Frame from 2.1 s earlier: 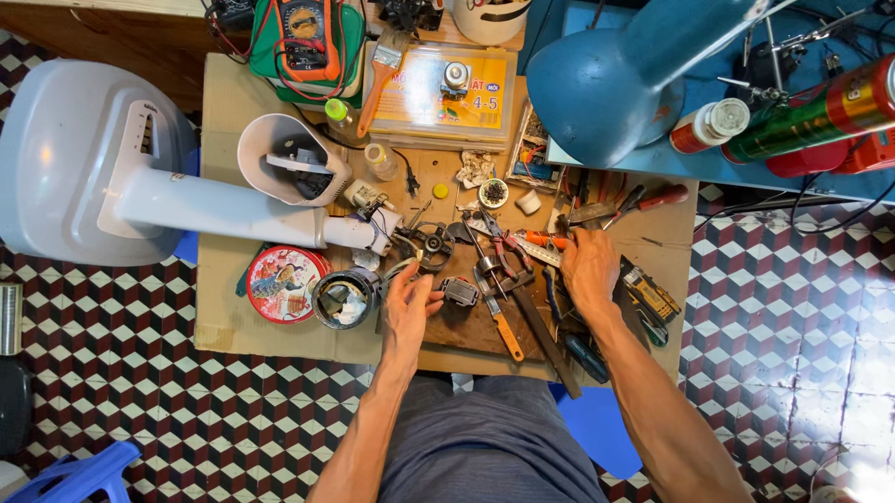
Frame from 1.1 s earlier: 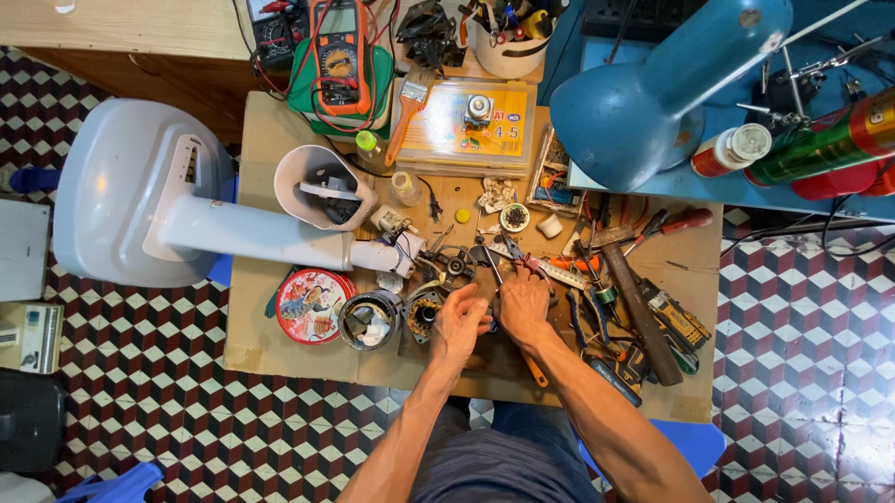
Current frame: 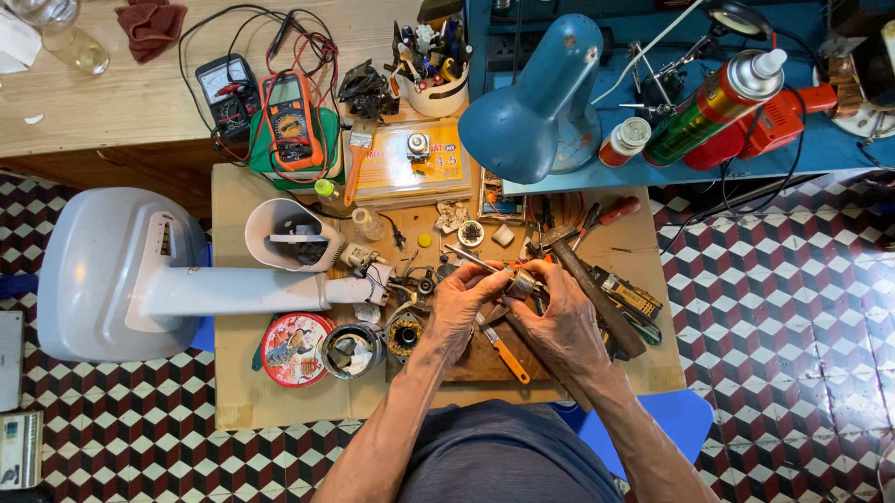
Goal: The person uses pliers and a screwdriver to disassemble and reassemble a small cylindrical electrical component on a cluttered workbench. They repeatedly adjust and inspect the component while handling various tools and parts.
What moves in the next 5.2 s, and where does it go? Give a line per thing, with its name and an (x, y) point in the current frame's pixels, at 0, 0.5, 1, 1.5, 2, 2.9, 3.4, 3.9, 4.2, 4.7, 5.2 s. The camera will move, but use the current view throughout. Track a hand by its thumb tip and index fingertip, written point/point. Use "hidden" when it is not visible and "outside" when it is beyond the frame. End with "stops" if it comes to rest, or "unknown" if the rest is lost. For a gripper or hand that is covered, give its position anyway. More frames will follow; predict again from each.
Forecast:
silver motor rotor with steel shaft: (522, 284) (528, 274) (516, 281) (517, 276) (515, 276) (504, 274) (486, 261) (486, 262) (487, 263) (489, 262) (480, 261)
left hand: (500, 277)/(500, 269) (459, 240)/(458, 233) (482, 249)/(487, 245) (499, 263)/(514, 253) (498, 268)/(511, 258) (491, 268)/(501, 260) (455, 261)/(467, 262) (456, 263)/(465, 266) (457, 264)/(467, 265) (454, 263)/(464, 262) (445, 264)/(456, 260)
right hand: (510, 301)/(528, 267) (518, 288)/(535, 258) (527, 273)/(515, 273) (553, 276)/(513, 271) (545, 278)/(515, 265) (526, 283)/(509, 264) (511, 273)/(505, 253) (508, 273)/(506, 261) (507, 273)/(504, 261) (520, 268)/(514, 260) (528, 266)/(522, 261)

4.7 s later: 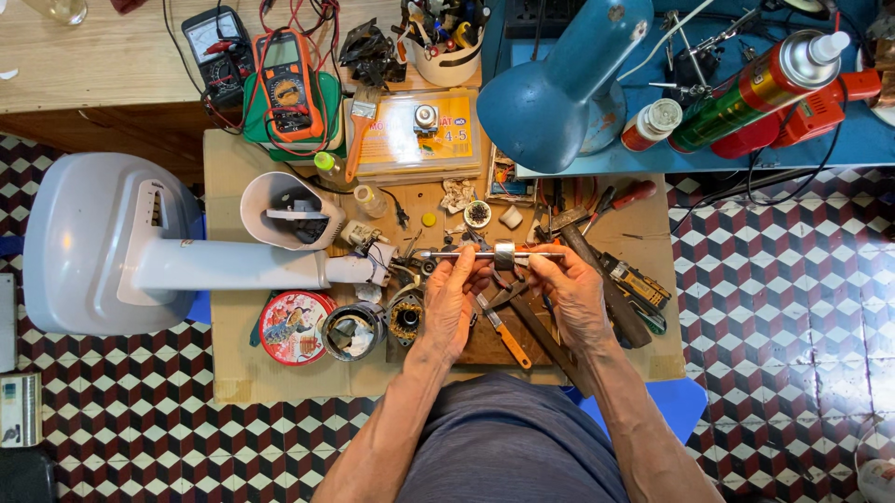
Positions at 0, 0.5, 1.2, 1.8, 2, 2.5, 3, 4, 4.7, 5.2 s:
silver motor rotor with steel shaft: (505, 256) (496, 254) (500, 257) (485, 270) (479, 280) (452, 285) (448, 279) (453, 284) (477, 283) (464, 278)
green motor rotor with steel shaft: hidden hidden hidden (570, 265) (570, 265) (570, 265) (567, 264) (562, 263) (505, 282) (495, 267)
left hand: (466, 254)/(477, 252) (457, 255)/(468, 250) (461, 257)/(472, 248) (451, 275)/(461, 272) (440, 300)/(452, 302) (457, 302)/(444, 272) (449, 275)/(444, 265) (455, 282)/(446, 268) (480, 280)/(482, 264) (465, 277)/(466, 263)
right hand: (537, 261)/(530, 251) (544, 258)/(537, 252) (536, 264)/(528, 254) (491, 286)/(489, 268) (484, 285)/(480, 282) (461, 286)/(465, 286) (563, 278)/(567, 265) (558, 278)/(573, 258) (517, 295)/(523, 255) (511, 267)/(506, 252)

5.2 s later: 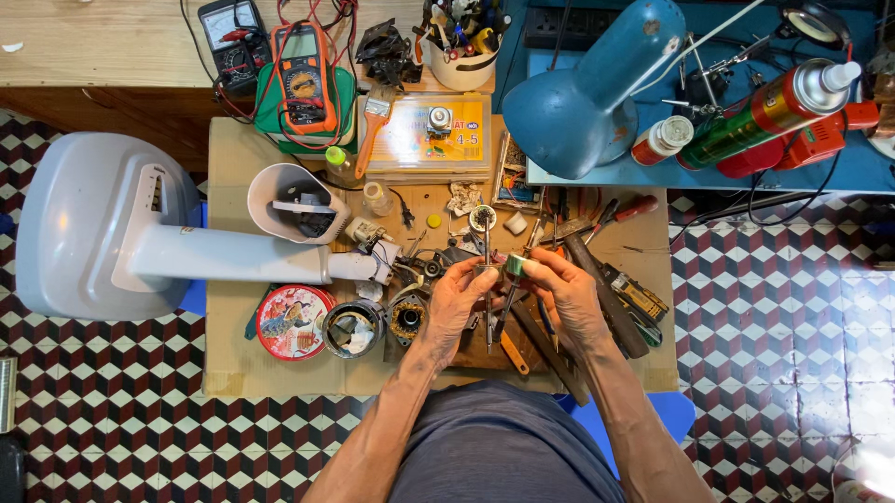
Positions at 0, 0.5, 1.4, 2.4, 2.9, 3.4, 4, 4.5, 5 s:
left hand: (490, 273)/(487, 261) (496, 280)/(480, 257) (500, 280)/(478, 259) (484, 261)/(480, 251) (475, 254)/(476, 255) stops
right hand: (533, 266)/(526, 252) (525, 266)/(518, 256) (523, 269)/(520, 256) (519, 266)/(523, 246) (517, 268)/(520, 246) (514, 271)/(517, 247) stops

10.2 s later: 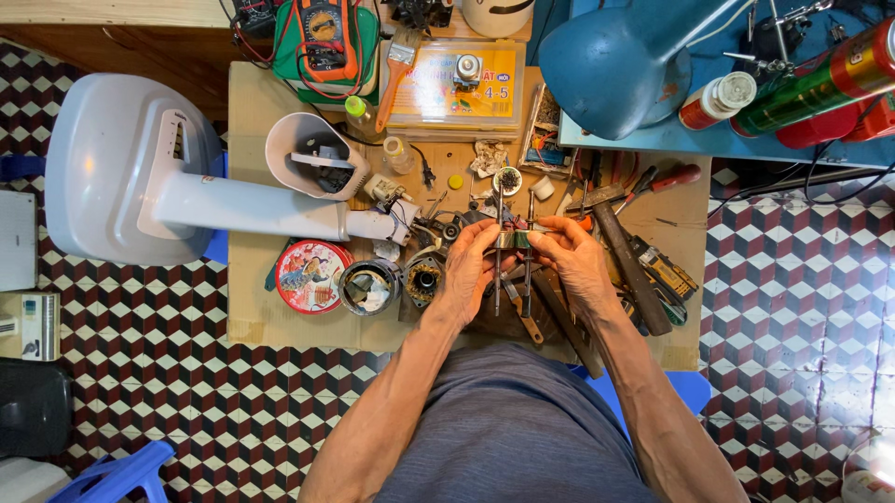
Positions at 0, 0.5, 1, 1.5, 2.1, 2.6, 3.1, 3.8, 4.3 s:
silver motor rotor with steel shaft: (501, 239) (501, 238) (503, 238) (502, 238) (503, 238) (507, 234) (516, 221) (515, 209) (502, 219)
green motor rotor with steel shaft: (527, 239) (528, 239) (528, 239) (529, 238) (529, 238) (535, 235) (548, 222) (549, 208) (533, 221)
left hand: (494, 227)/(497, 224) (493, 228)/(496, 225) (493, 227)/(498, 225) (492, 227)/(497, 225) (494, 228)/(499, 226) (498, 224)/(503, 219) (511, 212)/(516, 204) (507, 200)/(513, 190) (492, 208)/(498, 202)
right hand: (534, 237)/(539, 222) (535, 238)/(540, 222) (536, 237)/(540, 221) (536, 237)/(540, 221) (536, 238)/(541, 222) (544, 234)/(549, 216) (557, 223)/(564, 198) (556, 213)/(564, 188) (540, 219)/(546, 199)

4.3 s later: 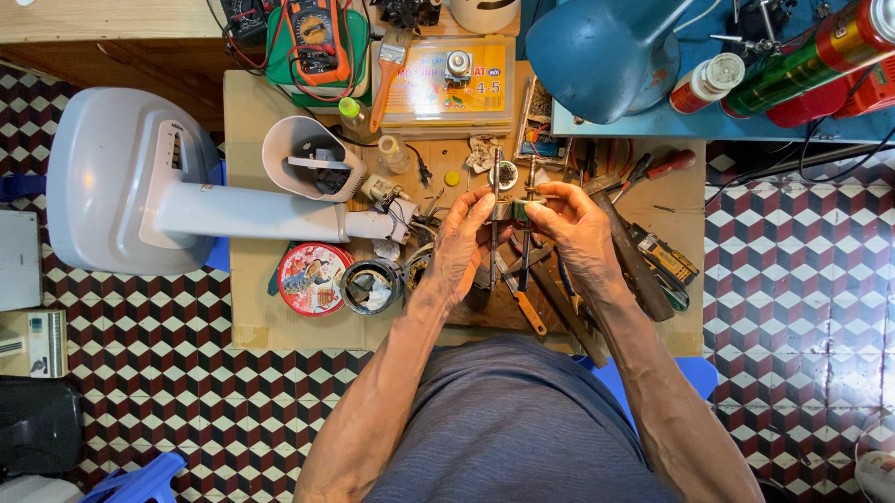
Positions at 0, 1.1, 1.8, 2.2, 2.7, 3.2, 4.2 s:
silver motor rotor with steel shaft: (496, 211) (494, 215) (492, 216) (482, 220) (474, 228) (431, 209) (465, 244)
green motor rotor with steel shaft: (527, 211) (518, 215) (511, 217) (499, 198) (488, 203) (430, 183) (477, 215)
left hand: (487, 200)/(493, 194) (482, 203)/(488, 203) (504, 204)/(509, 209) (491, 192)/(503, 200) (480, 193)/(485, 198) (421, 170)/(434, 177) (467, 211)/(474, 214)
right hand: (534, 209)/(539, 189) (526, 210)/(528, 203) (514, 209)/(524, 186) (539, 245)/(521, 262) (512, 249)/(509, 277) (503, 280)/(510, 305) (596, 117)/(614, 99)

